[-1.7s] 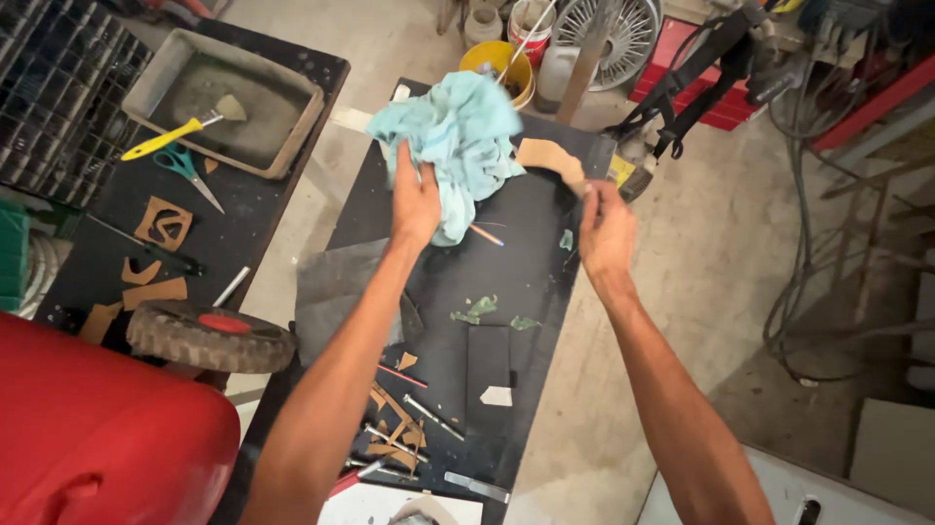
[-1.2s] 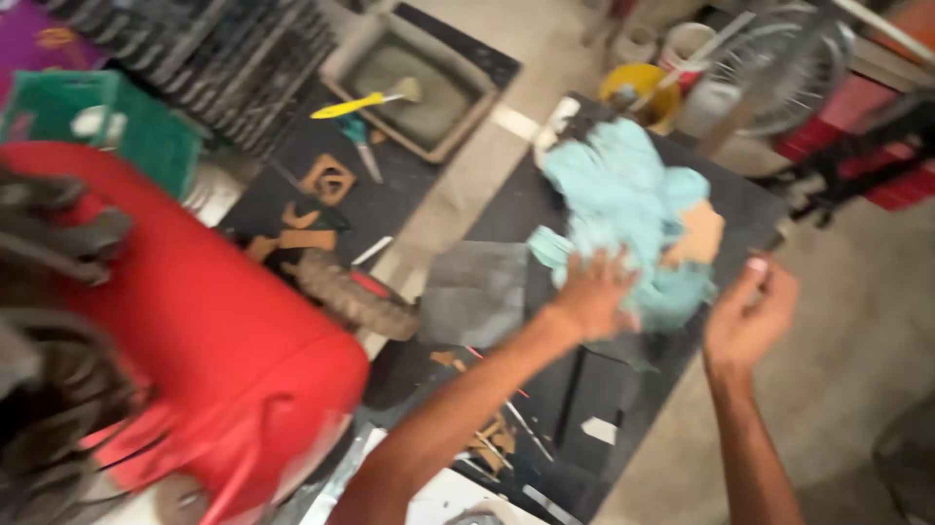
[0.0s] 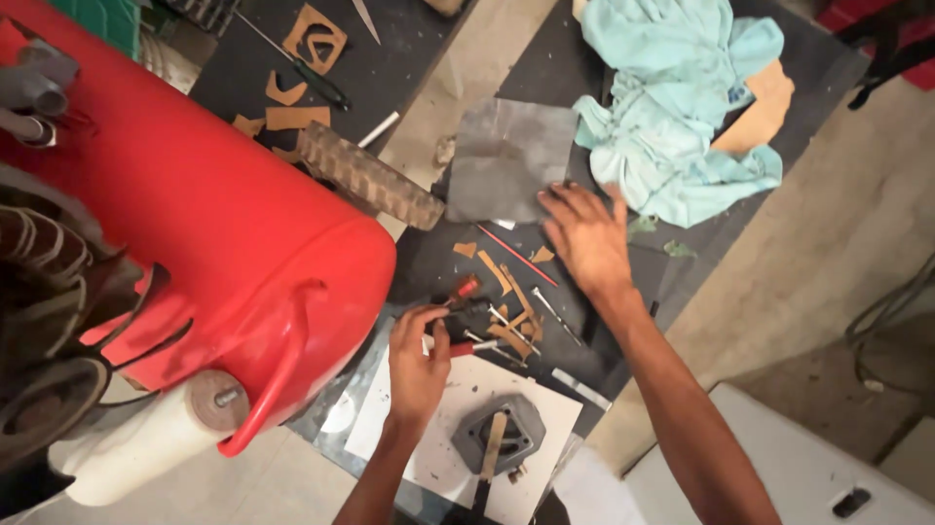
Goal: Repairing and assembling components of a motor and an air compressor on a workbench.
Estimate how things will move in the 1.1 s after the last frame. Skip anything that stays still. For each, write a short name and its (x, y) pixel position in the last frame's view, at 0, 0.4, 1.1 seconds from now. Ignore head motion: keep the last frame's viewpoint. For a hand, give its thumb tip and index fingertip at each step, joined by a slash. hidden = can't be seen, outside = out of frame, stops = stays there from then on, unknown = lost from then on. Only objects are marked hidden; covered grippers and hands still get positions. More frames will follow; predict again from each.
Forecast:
gray sandpaper sheet: (511, 160) (529, 194) (503, 208)
left hand: (438, 324)/(445, 312) (430, 348)/(435, 338) (434, 363)/(442, 356)
right hand: (548, 225)/(539, 193) (576, 283)/(561, 250) (489, 393)/(486, 372)

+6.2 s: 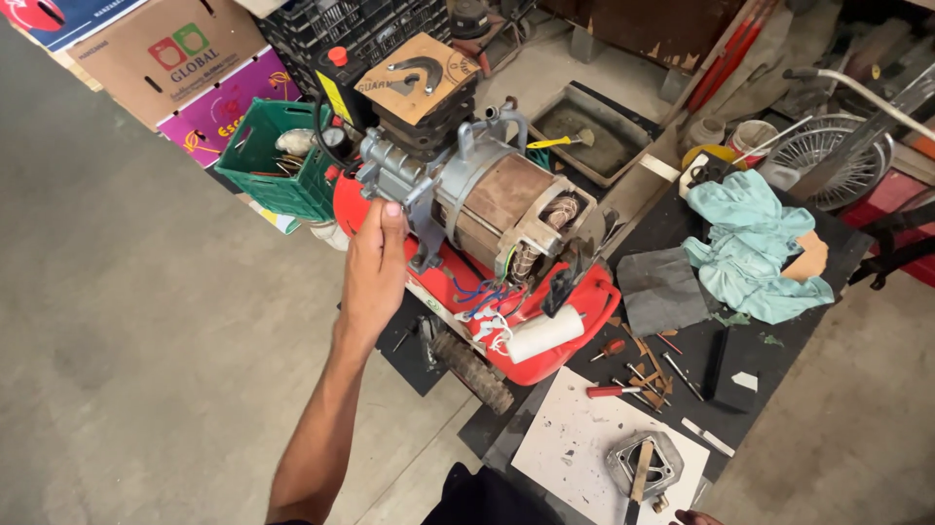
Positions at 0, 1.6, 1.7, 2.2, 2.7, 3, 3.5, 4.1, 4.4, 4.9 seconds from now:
left hand: (386, 208)/(402, 234) (388, 217)/(371, 209) (428, 261)/(418, 255) (402, 303)/(401, 286) outside (514, 20)/(495, 94) (499, 31)/(483, 99) (487, 43)/(480, 97) stops

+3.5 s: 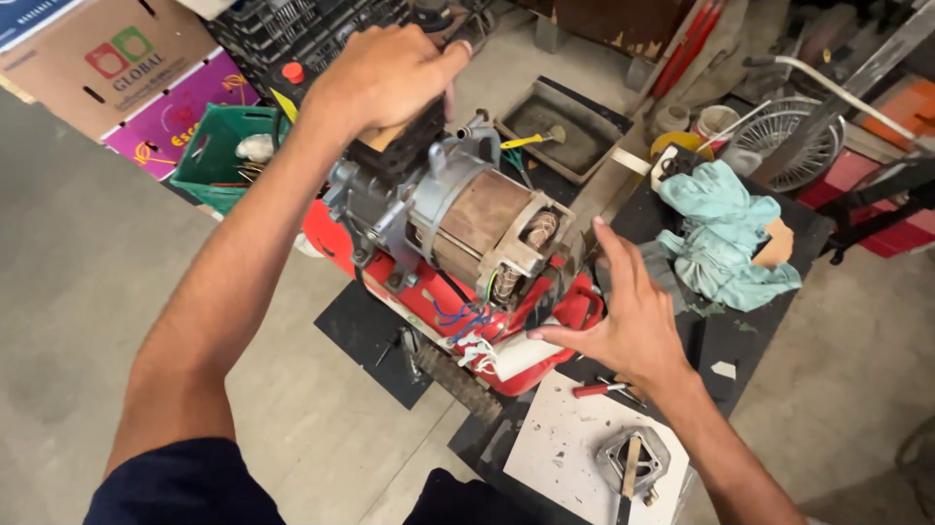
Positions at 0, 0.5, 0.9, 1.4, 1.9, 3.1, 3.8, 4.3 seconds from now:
left hand: (469, 44)/(455, 113) (456, 56)/(452, 111) stops
right hand: (538, 340)/(601, 222) (545, 310)/(603, 219) (603, 257)/(578, 292) (543, 329)/(579, 231) (576, 269)/(584, 257) (587, 275)/(591, 261) (559, 299)/(585, 249) (557, 327)/(614, 241)

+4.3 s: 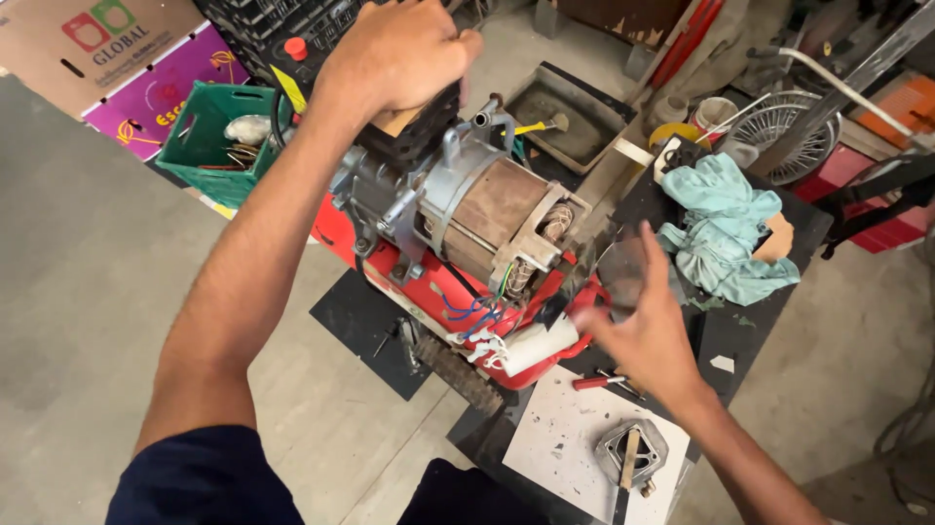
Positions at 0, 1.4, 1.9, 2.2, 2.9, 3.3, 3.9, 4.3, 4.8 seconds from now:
left hand: (467, 39)/(452, 85) (467, 37)/(449, 87) (473, 43)/(444, 65) (477, 38)/(435, 87) (468, 42)/(450, 90) (469, 42)/(465, 101) (467, 42)/(463, 97) stops
right hand: (567, 322)/(626, 234) (550, 326)/(609, 211) (564, 295)/(610, 295) (611, 242)/(566, 292) (539, 337)/(606, 223) (548, 304)/(590, 277) (557, 339)/(630, 230) (567, 296)/(614, 226) (585, 267)/(590, 270)

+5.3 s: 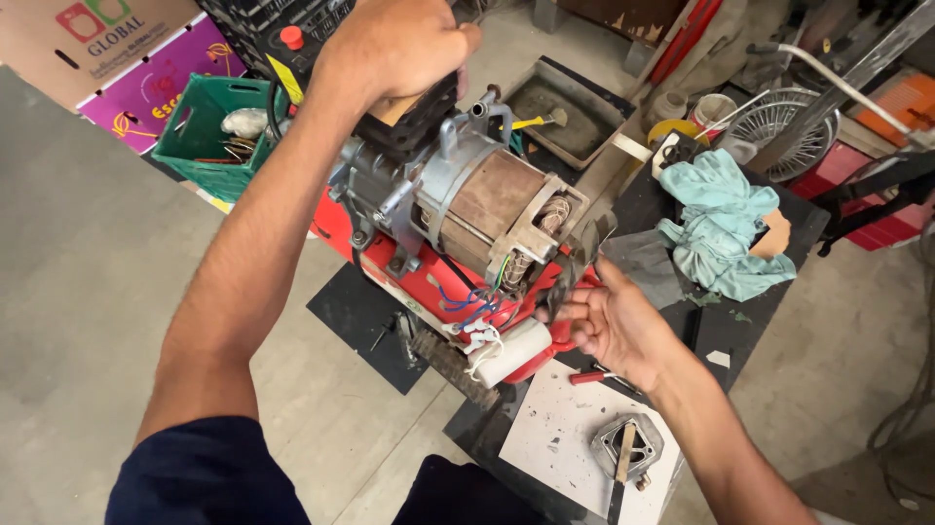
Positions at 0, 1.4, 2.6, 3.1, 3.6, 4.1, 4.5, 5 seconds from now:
black motor fan: (576, 271) (574, 269) (574, 269) (574, 269) (574, 269) (574, 269) (574, 269) (610, 296)
left hand: (463, 38)/(462, 93) outside (202, 403)/(236, 360) (158, 198)/(153, 141) (328, 156)/(340, 55) (376, 151)/(377, 56) (397, 170)/(392, 72) (388, 150)/(388, 71)

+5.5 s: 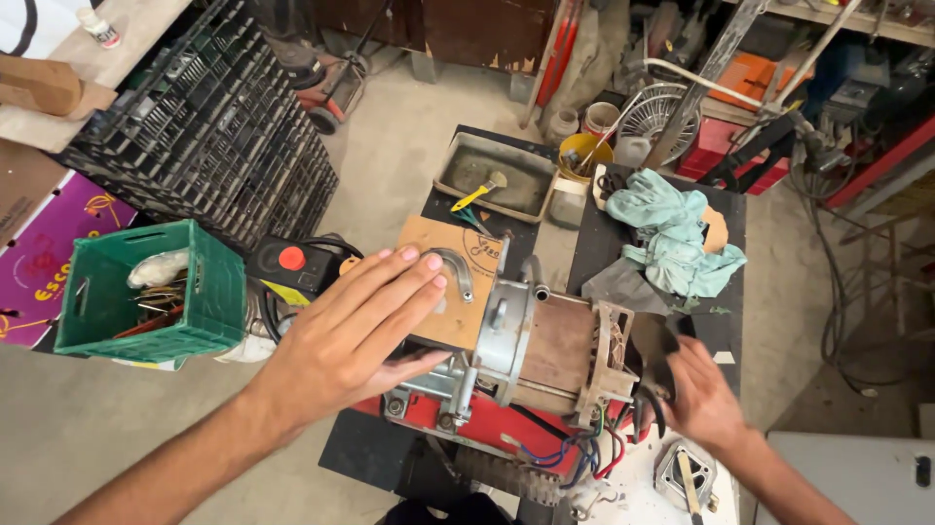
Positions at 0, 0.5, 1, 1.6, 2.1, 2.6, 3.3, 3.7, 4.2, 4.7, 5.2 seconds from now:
left hand: (451, 347)/(439, 283) (453, 345)/(441, 281) (454, 345)/(443, 281) (451, 347)/(440, 283) (452, 343)/(442, 285) (459, 366)/(445, 280) (443, 357)/(428, 255) (447, 353)/(433, 264) (444, 355)/(445, 280) stops
right hand: (644, 397)/(659, 384) (664, 378)/(650, 414) (656, 444)/(679, 330) (658, 402)/(670, 363) (671, 367)/(671, 413) (713, 330)/(678, 364) (639, 409)/(671, 387) (672, 368)/(682, 420) (656, 428)/(671, 353) (647, 404)/(670, 371) (659, 383)/(673, 387)

